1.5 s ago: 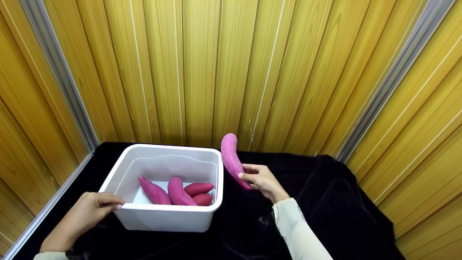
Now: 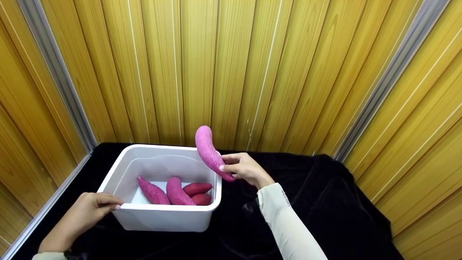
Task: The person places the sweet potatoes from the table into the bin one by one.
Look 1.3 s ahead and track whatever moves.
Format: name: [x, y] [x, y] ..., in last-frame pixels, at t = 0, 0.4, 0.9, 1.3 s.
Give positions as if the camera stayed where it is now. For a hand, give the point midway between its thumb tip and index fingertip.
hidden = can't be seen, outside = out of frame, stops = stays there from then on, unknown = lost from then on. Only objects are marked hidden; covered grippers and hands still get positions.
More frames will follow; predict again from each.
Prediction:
curved purple sweet potato: [210, 155] [203, 154] [195, 155] [189, 157]
right hand: [222, 166] [217, 166] [208, 167] [203, 168]

